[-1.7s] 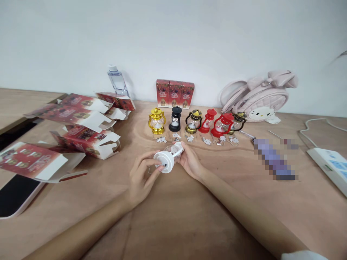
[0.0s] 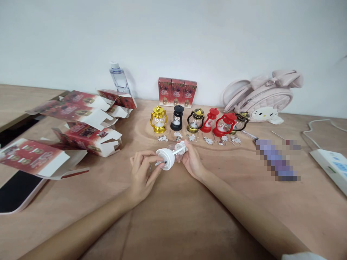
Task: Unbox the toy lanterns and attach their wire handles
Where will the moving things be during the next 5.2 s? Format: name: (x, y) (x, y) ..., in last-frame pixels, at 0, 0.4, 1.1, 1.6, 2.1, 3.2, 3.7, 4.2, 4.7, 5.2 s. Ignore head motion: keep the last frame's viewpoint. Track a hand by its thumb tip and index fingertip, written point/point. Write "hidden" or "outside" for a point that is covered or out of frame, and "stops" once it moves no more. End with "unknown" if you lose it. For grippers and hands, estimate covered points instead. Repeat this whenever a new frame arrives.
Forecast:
white battery cover: (163, 160) (168, 164) (168, 166) (167, 167) (165, 175) hidden hidden hidden hidden (149, 176)
left hand: (160, 162)/(162, 160) (164, 167)/(165, 163) (170, 173)/(166, 164) (174, 175)/(165, 165) (171, 173)/(163, 172) (165, 169)/(162, 163) (169, 175)/(165, 165) (167, 173)/(164, 168) (161, 163)/(160, 163) (151, 157)/(150, 153)

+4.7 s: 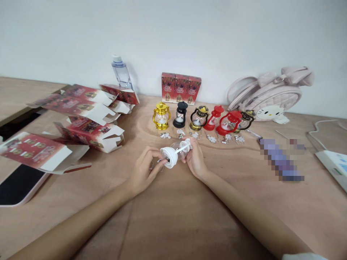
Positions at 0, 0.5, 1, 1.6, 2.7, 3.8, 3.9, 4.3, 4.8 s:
white toy lantern: (175, 154) (173, 151) (178, 149) (179, 150) (179, 147) (180, 145) (180, 146) (180, 145) (178, 142)
white battery cover: hidden (151, 172) (149, 168) (159, 161) stops
left hand: (164, 160)/(163, 160) (153, 153)/(152, 150) (151, 173)/(150, 167) (161, 165)/(157, 156) (154, 169)/(149, 169) (149, 155)/(147, 156) (147, 153)/(145, 156) (153, 155)/(151, 159) (156, 160)/(156, 162)
right hand: (191, 137)/(184, 141) (187, 140)/(186, 141) (197, 139)/(191, 140) (199, 138)/(192, 140) (199, 138)/(193, 139) (199, 138)/(193, 140) (199, 138)/(193, 140) (198, 137)/(194, 140) (196, 136)/(194, 140)

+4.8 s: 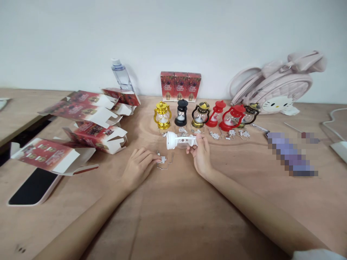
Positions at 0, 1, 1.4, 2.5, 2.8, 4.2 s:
white toy lantern: (180, 141) (176, 141) (171, 139) (169, 140) (170, 140) (165, 140)
left hand: (159, 160)/(159, 161) (161, 162)/(167, 153) (161, 161)/(166, 149) (161, 164)/(163, 142) (166, 172)/(163, 141) (156, 156)/(155, 155)
right hand: (198, 134)/(196, 138) (192, 142)/(191, 136) (177, 153)/(182, 131) (178, 154)/(183, 133) (179, 153)/(183, 133) (178, 157)/(177, 142)

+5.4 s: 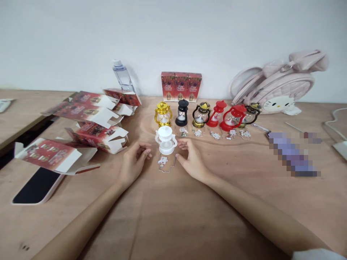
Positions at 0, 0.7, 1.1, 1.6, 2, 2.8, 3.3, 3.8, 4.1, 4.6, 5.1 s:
left hand: (150, 149)/(149, 148) (155, 154)/(153, 150) (158, 154)/(155, 150) (159, 157)/(157, 157) (161, 159)/(159, 159) (161, 158)/(161, 159) (160, 159)/(159, 161) (163, 160)/(160, 158) (169, 179)/(161, 151) (165, 165)/(158, 153) (161, 163)/(158, 149)
right hand: (178, 155)/(178, 143) (179, 154)/(178, 143) (179, 154)/(178, 143) (179, 155)/(178, 143) (179, 155)/(178, 144) (179, 155)/(178, 144) (177, 157)/(176, 146) (177, 159)/(175, 147) (174, 159)/(175, 147) (175, 155)/(176, 146) (187, 137)/(183, 132)

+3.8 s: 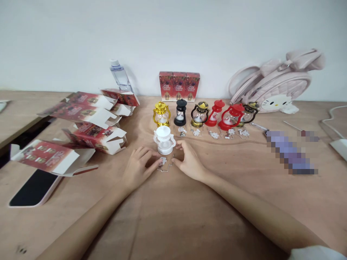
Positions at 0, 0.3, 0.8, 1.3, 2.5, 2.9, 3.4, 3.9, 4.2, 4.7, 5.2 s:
red lantern box: (166, 86) (166, 86) (166, 86) (166, 86) (149, 77) (178, 151) (165, 165) (163, 165) (161, 166) stops
left hand: (161, 160)/(159, 158) (168, 179)/(160, 151) (163, 165)/(157, 153) (159, 163)/(157, 149) (145, 156)/(148, 153) (146, 168)/(144, 141) (157, 176)/(157, 151) (155, 172)/(148, 147) (152, 170)/(146, 147) (154, 175)/(149, 153) (152, 174)/(148, 153)
right hand: (175, 159)/(174, 147) (173, 159)/(174, 147) (174, 155)/(174, 146) (186, 137)/(181, 132) (151, 87)/(144, 65) (198, 164)/(204, 146) (184, 176)/(184, 155) (191, 172)/(187, 156) (190, 175)/(186, 158) (195, 168)/(189, 161) (192, 176)/(189, 157)

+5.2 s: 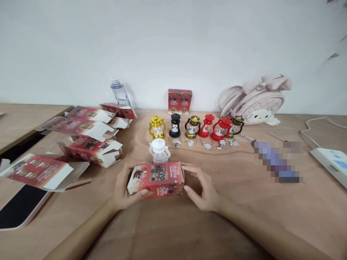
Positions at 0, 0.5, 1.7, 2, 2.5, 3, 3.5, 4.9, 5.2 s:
red lantern box: (156, 180) (157, 180) (155, 181) (156, 181) (153, 179) (154, 179) (157, 181) (141, 166) (138, 158)
black round toy lantern: hidden hidden hidden hidden hidden hidden hidden (198, 150) (195, 159)
left hand: (147, 186)/(144, 165) (149, 190)/(145, 167) (145, 186)/(143, 166) (146, 184)/(144, 166) (139, 178)/(140, 163) (139, 178)/(142, 163) (145, 181)/(146, 167) (124, 174)/(121, 160) (116, 168)/(130, 158)
right hand: (186, 188)/(182, 168) (186, 190)/(180, 170) (195, 183)/(190, 177) (188, 184)/(187, 179) (189, 184)/(184, 182) (184, 187)/(179, 184) (184, 181)/(180, 181) (221, 145)/(215, 146) (213, 147)/(210, 148)

